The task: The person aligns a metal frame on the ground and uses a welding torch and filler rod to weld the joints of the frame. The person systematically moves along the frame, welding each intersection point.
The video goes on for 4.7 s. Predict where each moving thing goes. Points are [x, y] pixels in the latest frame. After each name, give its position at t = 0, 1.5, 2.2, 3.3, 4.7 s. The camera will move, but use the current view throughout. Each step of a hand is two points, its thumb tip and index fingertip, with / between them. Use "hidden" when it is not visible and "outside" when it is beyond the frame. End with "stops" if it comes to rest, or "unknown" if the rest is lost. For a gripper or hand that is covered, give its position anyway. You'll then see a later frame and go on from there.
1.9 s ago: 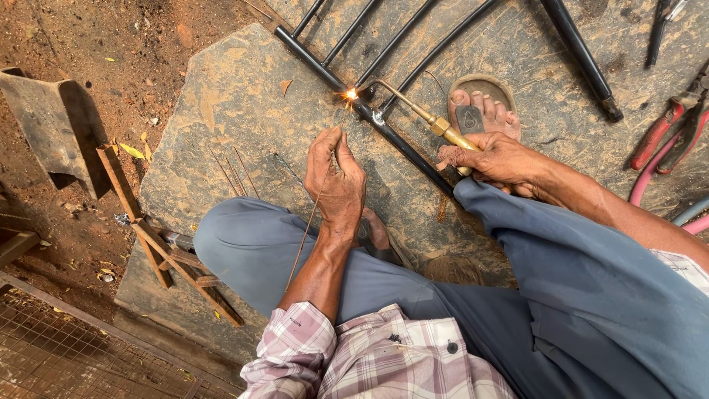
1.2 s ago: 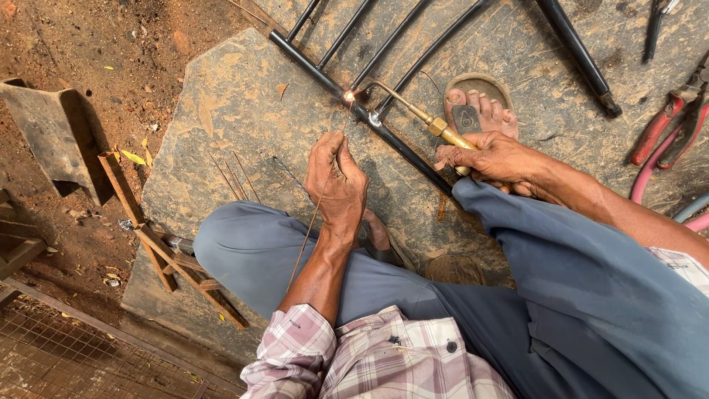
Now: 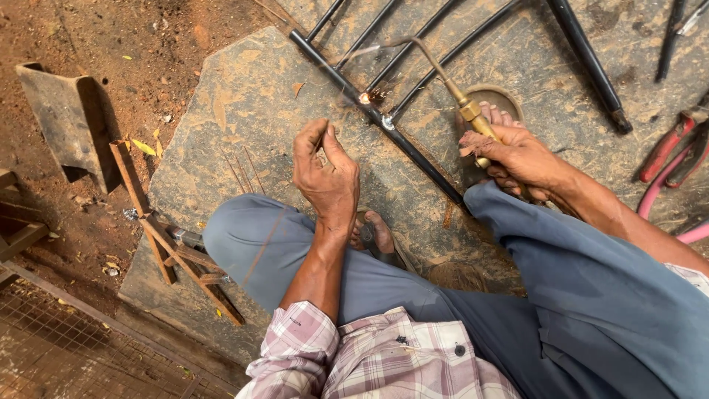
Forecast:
brass welding torch: [470, 111] [427, 109] stops
thin copper-coloured filler rod: [292, 197] [313, 164] stops
left hand: [328, 131]/[323, 124] [332, 114]/[324, 109] stops
right hand: [478, 143]/[461, 146] [436, 136]/[430, 142] [435, 136]/[429, 141] [433, 135]/[429, 145] [432, 132]/[426, 149]

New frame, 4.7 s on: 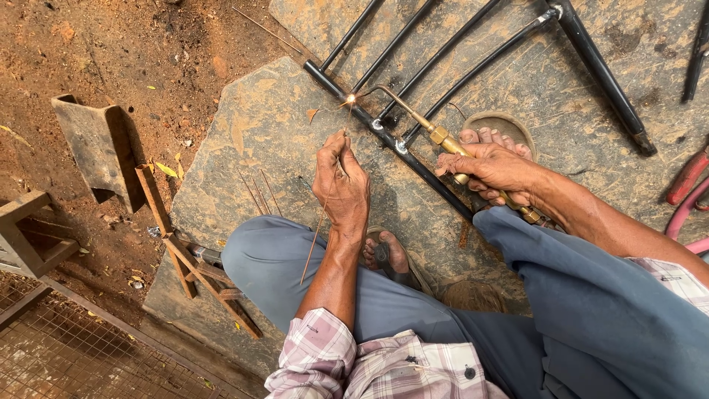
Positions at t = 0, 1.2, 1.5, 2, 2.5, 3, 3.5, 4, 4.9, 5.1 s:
brass welding torch: [439, 135] [438, 136] [437, 136] [437, 135] [437, 135] [437, 135] [443, 120] [433, 108] [436, 131] [436, 129]
thin copper-coloured filler rod: [326, 195] [321, 198] [322, 198] [322, 197] [321, 199] [320, 196] [284, 202] [248, 173] [247, 148] [251, 147]
left hand: [349, 145]/[343, 142] [344, 146]/[339, 142] [344, 146]/[339, 143] [344, 146]/[340, 143] [343, 147]/[339, 143] [342, 146]/[338, 142] [318, 141]/[311, 137] [281, 114]/[276, 113] [305, 115]/[296, 113] [307, 116]/[298, 113]
right hand: [446, 159]/[440, 175] [446, 161]/[440, 175] [445, 160]/[439, 175] [445, 159]/[437, 174] [445, 159]/[438, 174] [447, 161]/[440, 171] [453, 149]/[442, 154] [446, 139]/[436, 141] [450, 163]/[442, 162] [448, 161]/[440, 160]

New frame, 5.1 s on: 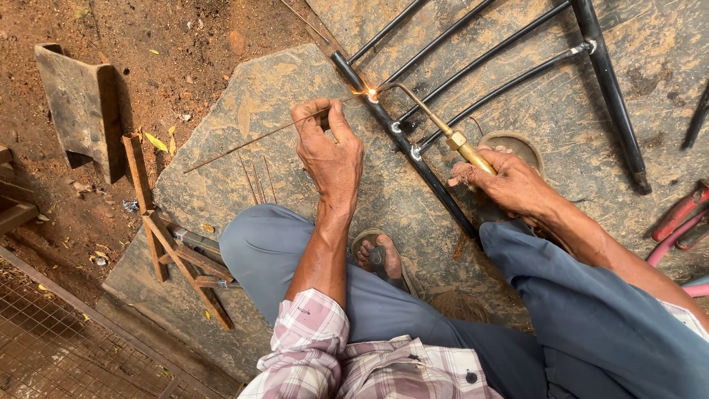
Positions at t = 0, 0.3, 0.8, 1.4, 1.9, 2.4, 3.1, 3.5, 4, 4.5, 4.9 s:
brass welding torch: [456, 141] [456, 138] [443, 116] [435, 117] stops
thin copper-coloured filler rod: [273, 132] [276, 137] [303, 152] [314, 150] [312, 153] [314, 153] [314, 151] [314, 152] [317, 150] [320, 150] [323, 150]
left hand: [336, 108]/[327, 104] [334, 105]/[326, 103] [337, 111]/[332, 104] [340, 111]/[335, 106] [339, 113]/[335, 106] [342, 113]/[337, 107] [343, 112]/[338, 106] [342, 112]/[337, 106] [344, 111]/[339, 105] [347, 110]/[343, 107] [348, 111]/[345, 108]
right hand: [465, 174]/[455, 172] [463, 169]/[462, 172] [444, 144]/[445, 155] [437, 148]/[434, 157] stops

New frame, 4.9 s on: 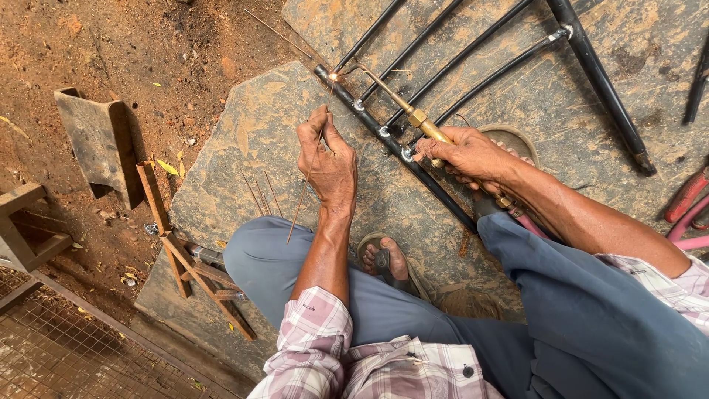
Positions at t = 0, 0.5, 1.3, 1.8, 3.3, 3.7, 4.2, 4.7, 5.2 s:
brass welding torch: [417, 117] [416, 118] [416, 118] [417, 117] [416, 116] [415, 116] [535, 109] [647, 156] [639, 155]
thin copper-coloured filler rod: [311, 162] [313, 162] [312, 163] [310, 162] [309, 163] [308, 167] [244, 160] [357, 140] [352, 139]
left hand: [331, 122]/[327, 120] [331, 121]/[328, 120] [330, 123]/[327, 120] [330, 122]/[326, 118] [328, 119]/[324, 117] [326, 120]/[320, 117] [307, 112]/[284, 115] [381, 124]/[374, 120] [392, 124]/[384, 120]
right hand: [421, 146]/[422, 157] [422, 146]/[423, 158] [421, 146]/[422, 157] [422, 146]/[421, 157] [421, 144]/[420, 157] [421, 144]/[419, 158] [524, 153]/[523, 145] [605, 185]/[606, 173] [606, 178]/[620, 168]

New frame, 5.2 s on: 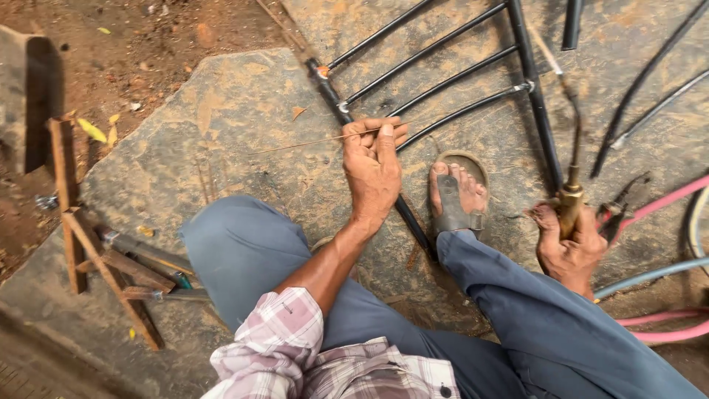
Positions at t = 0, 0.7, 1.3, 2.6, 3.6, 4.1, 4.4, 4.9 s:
brass welding torch: [572, 193] [558, 159] [557, 150] stops
thin copper-coloured filler rod: [346, 135] [413, 86] [415, 89] stops
left hand: [388, 128]/[380, 123] [447, 78]/[437, 77] [445, 81]/[436, 78] stops
right hand: [546, 208]/[557, 201] [562, 182]/[584, 162] [560, 174]/[584, 153] [557, 173]/[584, 152] stops

